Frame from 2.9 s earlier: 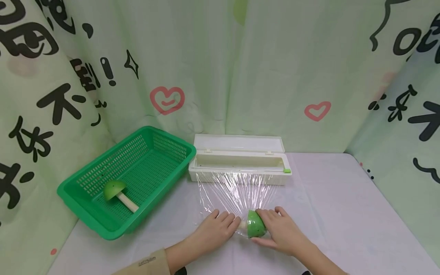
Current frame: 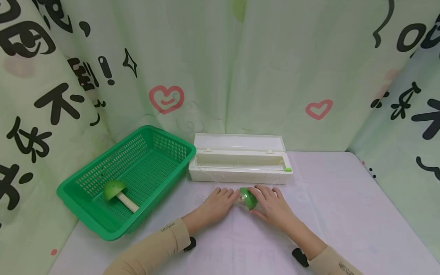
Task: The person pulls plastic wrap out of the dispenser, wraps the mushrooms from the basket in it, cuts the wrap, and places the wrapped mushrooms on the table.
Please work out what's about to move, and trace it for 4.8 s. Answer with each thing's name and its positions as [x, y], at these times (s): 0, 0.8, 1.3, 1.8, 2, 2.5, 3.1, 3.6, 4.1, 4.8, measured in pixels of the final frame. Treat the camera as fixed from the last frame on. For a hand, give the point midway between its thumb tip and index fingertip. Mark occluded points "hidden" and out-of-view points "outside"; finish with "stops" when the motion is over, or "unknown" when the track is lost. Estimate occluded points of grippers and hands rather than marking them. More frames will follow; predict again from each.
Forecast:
green-capped toy mushroom: [244, 198] [244, 190] [243, 186] [243, 186] [243, 186] [238, 184] stops
left hand: [241, 195] [244, 190] [242, 184] [241, 185] [243, 180] [259, 168] [288, 165] [292, 167] [287, 168] [270, 168]
right hand: [255, 199] [254, 190] [254, 186] [266, 175] [281, 166] [288, 168] stops

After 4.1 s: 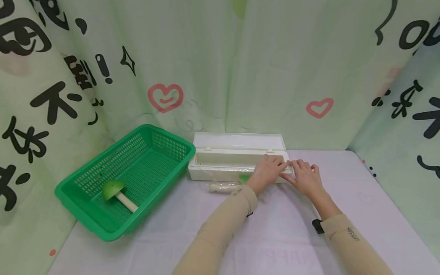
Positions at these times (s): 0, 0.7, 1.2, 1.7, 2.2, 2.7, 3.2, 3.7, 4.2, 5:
green-capped toy mushroom: [234, 186] [234, 186] [234, 186] [234, 186] [234, 186] [234, 186] [238, 190] [237, 196] stops
clear plastic wrap sheet: [236, 183] [236, 183] [236, 183] [236, 183] [236, 183] [239, 183] [241, 188] [241, 196] stops
left hand: [287, 167] [270, 167] [223, 163] [198, 163] [213, 164] [215, 166] [218, 175] [215, 194] [219, 205] [232, 194]
right hand: [288, 168] [289, 169] [288, 167] [288, 168] [288, 167] [286, 167] [286, 179] [283, 195] [275, 208] [271, 209]

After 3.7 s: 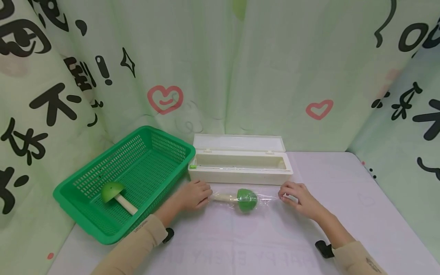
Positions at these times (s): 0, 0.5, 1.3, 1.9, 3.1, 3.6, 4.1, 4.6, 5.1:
left hand: [215, 195] [220, 207] [233, 195] [240, 196] [211, 194] [220, 197] [224, 197] [238, 196] [240, 197]
right hand: [284, 197] [276, 209] [272, 211] [258, 197] [251, 198] stops

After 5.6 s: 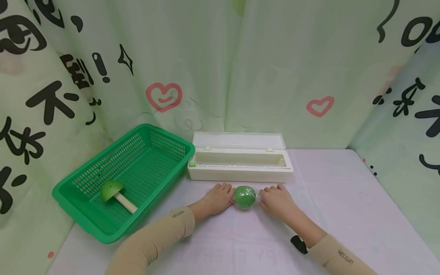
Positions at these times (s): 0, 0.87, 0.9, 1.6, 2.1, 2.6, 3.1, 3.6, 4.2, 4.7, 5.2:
left hand: [240, 194] [238, 195] [238, 195] [238, 195] [237, 196] [234, 198] [236, 196] [231, 196] [221, 196] stops
right hand: [267, 198] [258, 196] [257, 195] [243, 190] [242, 192] [244, 192] [244, 191] [246, 190] [247, 190] [246, 189] [249, 193]

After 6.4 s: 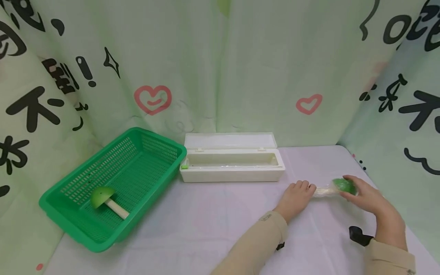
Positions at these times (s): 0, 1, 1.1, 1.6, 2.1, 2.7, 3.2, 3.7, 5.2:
green-capped toy mushroom: [335, 189] [345, 195] [345, 195] [339, 197] [346, 198] stops
clear plastic wrap sheet: [333, 189] [343, 196] [343, 196] [337, 197] [344, 199] stops
left hand: [313, 190] [322, 199] [321, 198] [295, 181] [232, 152] [217, 165] stops
right hand: [342, 183] [353, 189] [353, 190] [345, 183] [305, 154] [258, 165] [255, 167] [254, 166] [263, 163]

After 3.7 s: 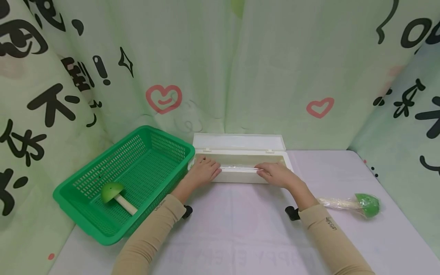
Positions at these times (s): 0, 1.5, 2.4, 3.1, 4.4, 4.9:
clear plastic wrap sheet: [238, 167] [243, 164] [253, 161] [251, 160] stops
left hand: [226, 168] [226, 167] [244, 163] [235, 161] [230, 155] [229, 161]
right hand: [262, 168] [271, 165] [277, 159] [276, 157] [280, 158] [280, 158]

